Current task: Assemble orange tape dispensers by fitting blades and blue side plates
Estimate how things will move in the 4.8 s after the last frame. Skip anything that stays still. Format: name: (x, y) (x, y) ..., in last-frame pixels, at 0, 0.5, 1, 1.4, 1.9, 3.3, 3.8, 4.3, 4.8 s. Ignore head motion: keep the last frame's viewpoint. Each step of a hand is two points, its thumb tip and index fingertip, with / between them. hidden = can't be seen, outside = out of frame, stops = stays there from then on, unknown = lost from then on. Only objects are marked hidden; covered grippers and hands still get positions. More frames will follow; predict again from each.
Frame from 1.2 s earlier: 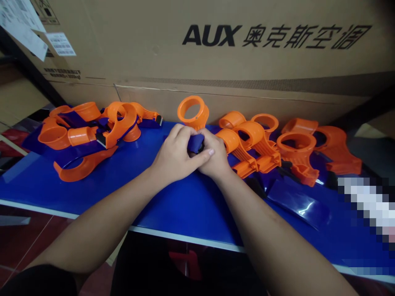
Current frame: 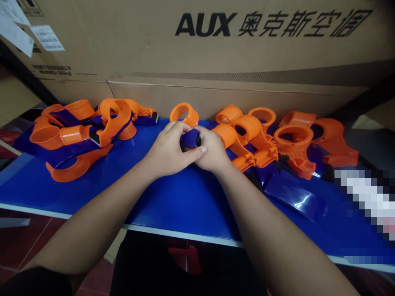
orange tape dispenser: (184, 118) (186, 118) (189, 121) (190, 118) (190, 119) (191, 133) (202, 133) (191, 132) (190, 140)
blue plastic side plate: (190, 138) (185, 138) (181, 139) hidden hidden hidden (168, 143) stops
small black roller: hidden hidden (197, 138) (193, 138) (192, 140) (171, 179) stops
serrated metal blade: hidden hidden hidden hidden hidden (187, 127) (170, 121) (149, 130) (158, 166)
left hand: (200, 148)/(191, 135) (195, 147)/(183, 141) (194, 149)/(178, 145) (193, 145)/(193, 133) (185, 129)/(183, 128) (177, 132)/(182, 133) (153, 116)/(160, 118) (142, 134)/(141, 139) (163, 174)/(151, 154)
right hand: (186, 146)/(188, 141) (190, 146)/(190, 142) (190, 145)/(193, 141) (190, 144)/(188, 138) (189, 144)/(187, 135) (191, 145)/(189, 140) (203, 143)/(204, 138) (188, 149)/(192, 147) (177, 161)/(186, 152)

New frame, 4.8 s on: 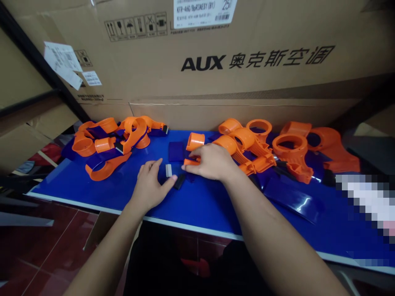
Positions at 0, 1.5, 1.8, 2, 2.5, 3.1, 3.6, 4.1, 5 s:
orange tape dispenser: (195, 148) (244, 162) stops
orange tape dispenser: (153, 125) (153, 125) (153, 125) (153, 125) (154, 124) (163, 105) (180, 116) (179, 131) (193, 137)
curved blue plastic plate: (157, 133) (157, 133) (157, 133) (157, 131) (158, 124) (160, 115) (180, 129) (182, 145) (191, 157)
small black roller: hidden hidden hidden hidden hidden (181, 120) (188, 127) hidden hidden
left hand: (173, 176)/(163, 160) (217, 169)/(222, 155) (195, 177)/(197, 139) (174, 139)/(167, 124) (168, 132)/(167, 126) (179, 125)/(180, 114) (187, 136)/(187, 120) (170, 121)/(178, 125) (180, 127)/(184, 136)
right hand: (184, 165)/(192, 159) (186, 155)/(184, 146) (188, 155)/(184, 143) (185, 157)/(182, 144) (181, 161)/(176, 149) (183, 158)/(179, 144) (192, 146)/(204, 122) (180, 152)/(185, 133) (191, 140)/(193, 132)

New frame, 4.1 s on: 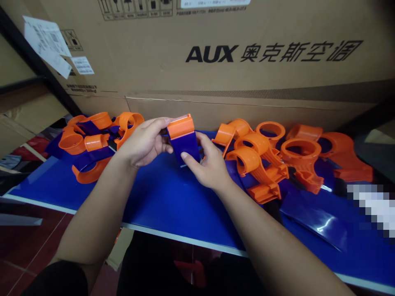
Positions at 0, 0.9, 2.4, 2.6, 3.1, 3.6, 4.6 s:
orange tape dispenser: (182, 132) (195, 138) (199, 142) (200, 142) (196, 140) (190, 142) (203, 147)
curved blue plastic plate: (186, 149) (194, 162) (191, 136) (203, 124) (208, 132) (204, 133) hidden
left hand: (172, 119)/(180, 124) (182, 127)/(185, 136) (190, 139)/(192, 132) (189, 141)/(191, 137) (185, 142)/(188, 139) (184, 141)/(186, 139) unknown
right hand: (181, 155)/(187, 133) (194, 142)/(196, 132) (196, 139)/(206, 117) (194, 143)/(205, 118) (193, 147)/(194, 122) (192, 147)/(195, 123) (209, 134)/(215, 115)

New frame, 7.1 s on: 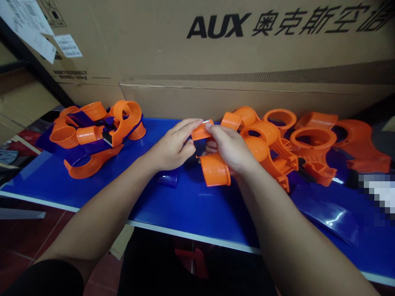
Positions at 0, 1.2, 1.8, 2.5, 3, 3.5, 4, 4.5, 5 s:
left hand: (189, 141)/(206, 122) (192, 142)/(203, 123) (190, 148)/(205, 125) (189, 149)/(202, 126) (187, 147)/(198, 126) (195, 141)/(199, 120) (201, 139)/(198, 120) (199, 139)/(197, 120) (184, 148)/(179, 139)

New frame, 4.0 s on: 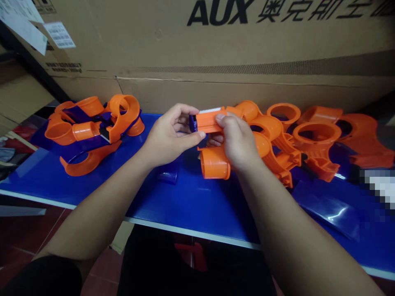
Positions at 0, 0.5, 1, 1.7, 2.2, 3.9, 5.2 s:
orange tape dispenser: (214, 143) (216, 143) (216, 145) (215, 150) (223, 142) (250, 138) (199, 154)
small black roller: hidden hidden (193, 121) (188, 126) (187, 141) (196, 149) hidden
serrated metal blade: (210, 110) (210, 110) (208, 113) (204, 118) (215, 111) (182, 137) hidden
left hand: (202, 134)/(198, 115) (200, 134)/(197, 114) (184, 144)/(178, 134) (192, 130)/(196, 122) (187, 140)/(184, 139) (171, 137)/(172, 144) (184, 187)/(162, 146)
right hand: (212, 110)/(220, 125) (217, 109)/(224, 123) (213, 114)/(223, 125) (208, 119)/(216, 128) (223, 111)/(231, 120) (247, 102)/(253, 115) (205, 126)/(210, 126)

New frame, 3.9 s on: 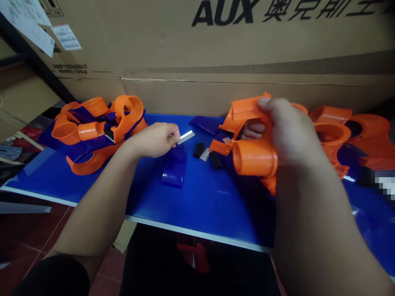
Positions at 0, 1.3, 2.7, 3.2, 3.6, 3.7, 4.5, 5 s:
orange tape dispenser: (255, 138) (202, 155) hidden (234, 156) stops
left hand: (174, 137)/(176, 144) (187, 187)/(165, 146) unknown
right hand: (251, 102)/(258, 115) (209, 126)/(214, 126) (211, 125)/(213, 116) (236, 189)/(246, 144) unknown

